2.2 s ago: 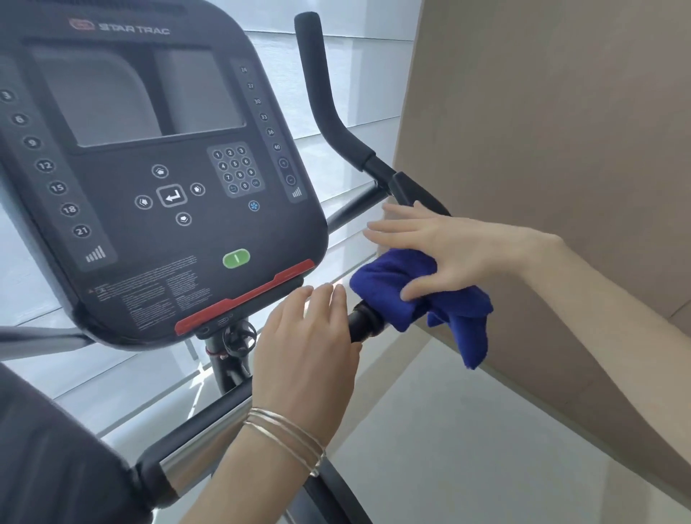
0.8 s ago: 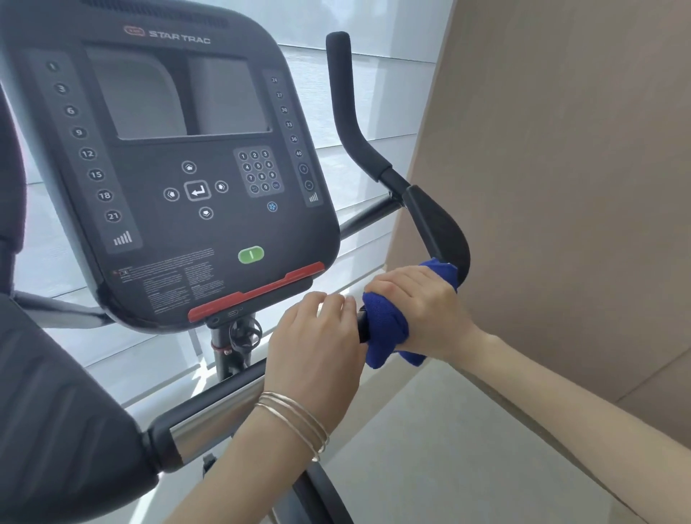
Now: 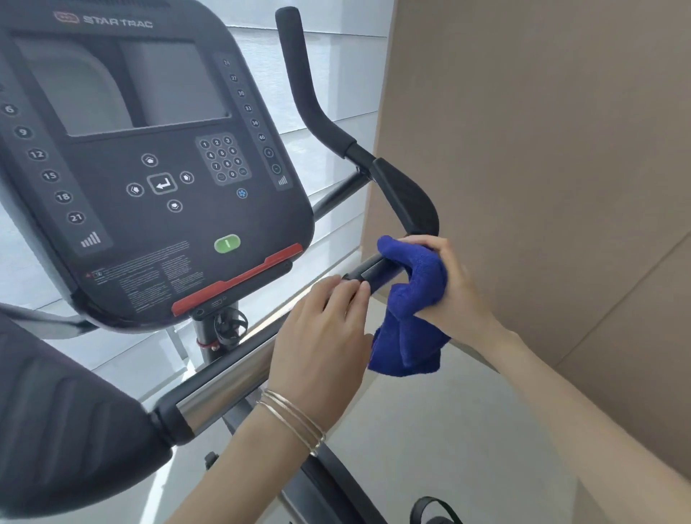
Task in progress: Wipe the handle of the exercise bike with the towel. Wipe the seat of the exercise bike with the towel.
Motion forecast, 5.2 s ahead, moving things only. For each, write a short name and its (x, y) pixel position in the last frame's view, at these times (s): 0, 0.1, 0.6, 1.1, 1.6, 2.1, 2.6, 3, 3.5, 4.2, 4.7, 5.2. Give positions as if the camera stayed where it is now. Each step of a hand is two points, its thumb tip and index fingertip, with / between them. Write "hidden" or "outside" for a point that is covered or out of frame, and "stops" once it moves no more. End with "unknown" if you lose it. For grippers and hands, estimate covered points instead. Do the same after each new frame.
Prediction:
blue towel: (412, 308) (426, 308) (445, 364) (429, 403) (419, 330) (416, 305) (376, 314) (422, 291) (423, 423) outside outside outside
left hand: (356, 348)/(350, 302) (368, 353)/(361, 301) (443, 374)/(421, 328) (377, 363)/(391, 347) (355, 385)/(370, 359) (351, 394)/(367, 375) (344, 381)/(358, 365) (358, 387)/(371, 369) (362, 440)/(369, 396) outside outside outside
right hand: (392, 295)/(402, 243) (414, 301)/(420, 256) (438, 340)/(427, 328) (426, 403)/(431, 333) (424, 344)/(417, 327) (421, 296)/(419, 280) (373, 306)/(377, 297) (428, 285)/(422, 270) (434, 422)/(420, 401) outside outside outside

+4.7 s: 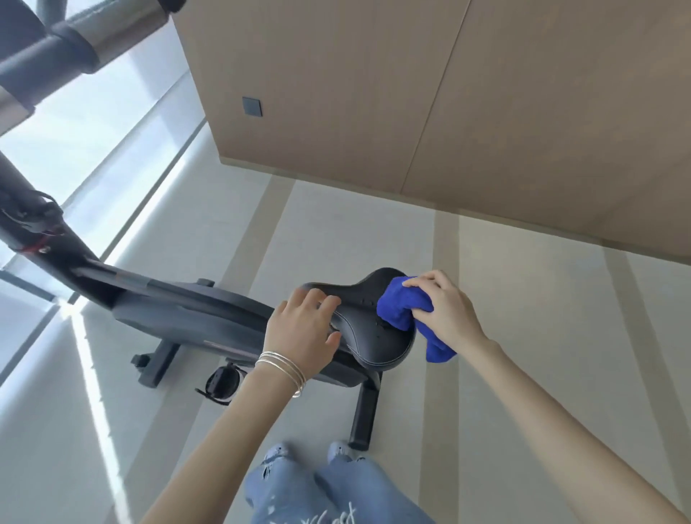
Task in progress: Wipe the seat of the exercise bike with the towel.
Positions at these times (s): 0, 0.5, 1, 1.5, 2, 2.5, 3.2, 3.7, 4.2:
blue towel: (412, 313) (393, 289) (386, 310) (371, 282) (333, 288) (360, 306) (383, 285) (373, 321) (364, 320)
left hand: (338, 323)/(338, 292) (337, 321)/(337, 297) (336, 319)/(340, 298) (308, 321)/(313, 302) (291, 313)/(286, 279) (305, 311)/(309, 280) (321, 309)/(326, 282) stops
right hand: (418, 310)/(405, 286) (380, 296)/(383, 275) (388, 335)/(382, 312) (343, 283)/(340, 266) (309, 289)/(310, 271) (343, 320)/(343, 298) (375, 283)/(379, 265) (380, 344)/(372, 321) (354, 342)/(354, 315)

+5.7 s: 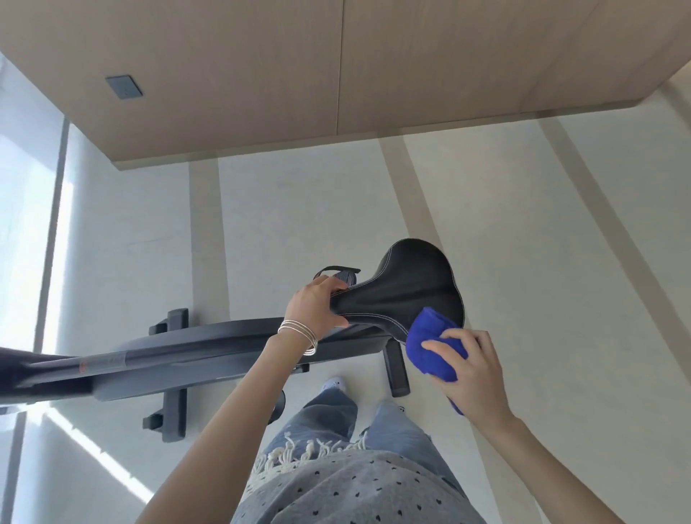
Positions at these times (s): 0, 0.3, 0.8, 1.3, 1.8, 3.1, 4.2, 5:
blue towel: (435, 348) (403, 313) (425, 271) (429, 291) (409, 296) (420, 270) (408, 326) (607, 486)
left hand: (346, 323)/(346, 289) (345, 324)/(345, 290) (346, 322)/(346, 288) (348, 321)/(345, 287) (312, 325)/(312, 300) (346, 317)/(352, 285) (350, 323)/(350, 287) (526, 435)/(544, 399)
right hand: (436, 370)/(430, 343) (406, 331)/(398, 307) (414, 258)/(417, 237) (428, 306)/(415, 284) (407, 311)/(396, 290) (409, 260)/(412, 238) (399, 358)/(400, 331) (602, 477)/(606, 444)

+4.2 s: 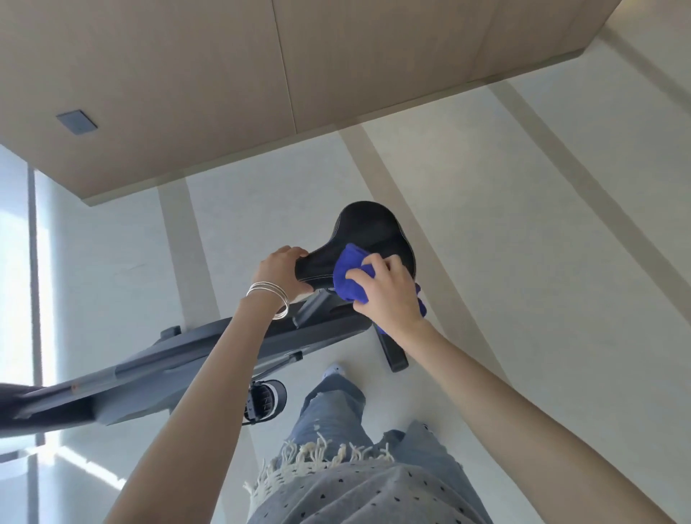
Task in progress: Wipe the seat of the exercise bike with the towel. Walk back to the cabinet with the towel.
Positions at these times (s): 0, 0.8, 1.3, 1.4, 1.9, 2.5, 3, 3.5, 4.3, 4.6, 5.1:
blue towel: (363, 279) (563, 384) (689, 431) outside outside outside outside outside outside outside outside
left hand: (310, 287)/(307, 256) (485, 354)/(497, 319) (601, 381)/(614, 351) (612, 376)/(625, 346) outside outside outside outside outside outside outside
right hand: (361, 310)/(356, 284) (557, 377)/(557, 347) (680, 424)/(682, 395) outside outside outside outside outside outside outside outside

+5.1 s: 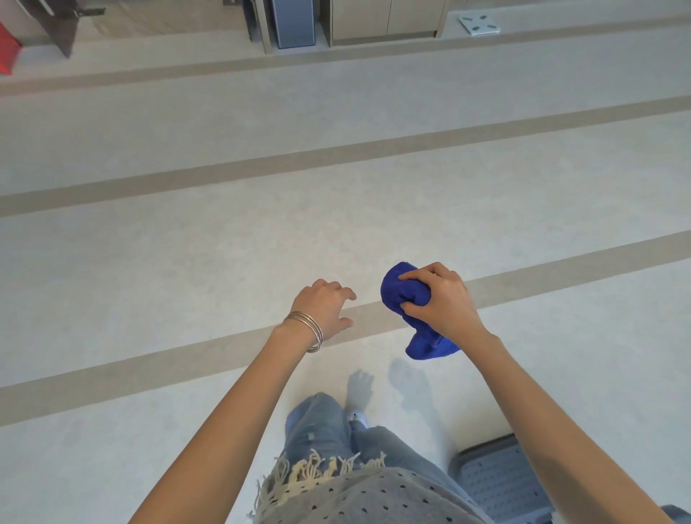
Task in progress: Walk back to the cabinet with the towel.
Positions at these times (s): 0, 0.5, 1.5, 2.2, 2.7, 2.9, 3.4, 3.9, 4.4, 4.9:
blue towel: (413, 307) (409, 201) (427, 68) (428, 23) outside outside outside outside outside outside
left hand: (353, 315)/(353, 291) (358, 208)/(361, 195) (393, 78)/(393, 72) (398, 36)/(396, 34) outside outside outside outside outside outside
right hand: (405, 302)/(399, 278) (403, 196)/(400, 179) (422, 65)/(420, 55) (423, 22)/(420, 13) outside outside outside outside outside outside

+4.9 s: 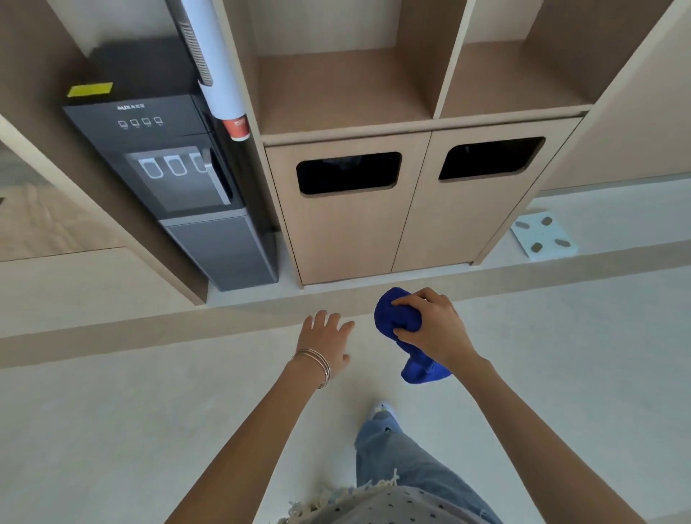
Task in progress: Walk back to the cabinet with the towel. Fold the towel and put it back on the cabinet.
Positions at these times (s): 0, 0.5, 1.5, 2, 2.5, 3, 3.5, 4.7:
blue towel: (407, 332) (418, 236) (370, 111) (361, 95) (357, 97) (355, 101) (354, 97) (348, 87)
left hand: (348, 348)/(350, 315) (364, 256)/(363, 231) (356, 119)/(346, 113) (341, 92)/(341, 84) (341, 78)/(337, 77) (328, 91)/(334, 75) (357, 108)/(354, 97) (339, 121)/(339, 99)
right hand: (395, 327)/(392, 301) (408, 234)/(404, 216) (362, 112)/(359, 93) (359, 85)/(357, 79) (363, 81)/(365, 73) (382, 82)/(372, 75) (372, 104)/(362, 89) (370, 112)/(368, 90)

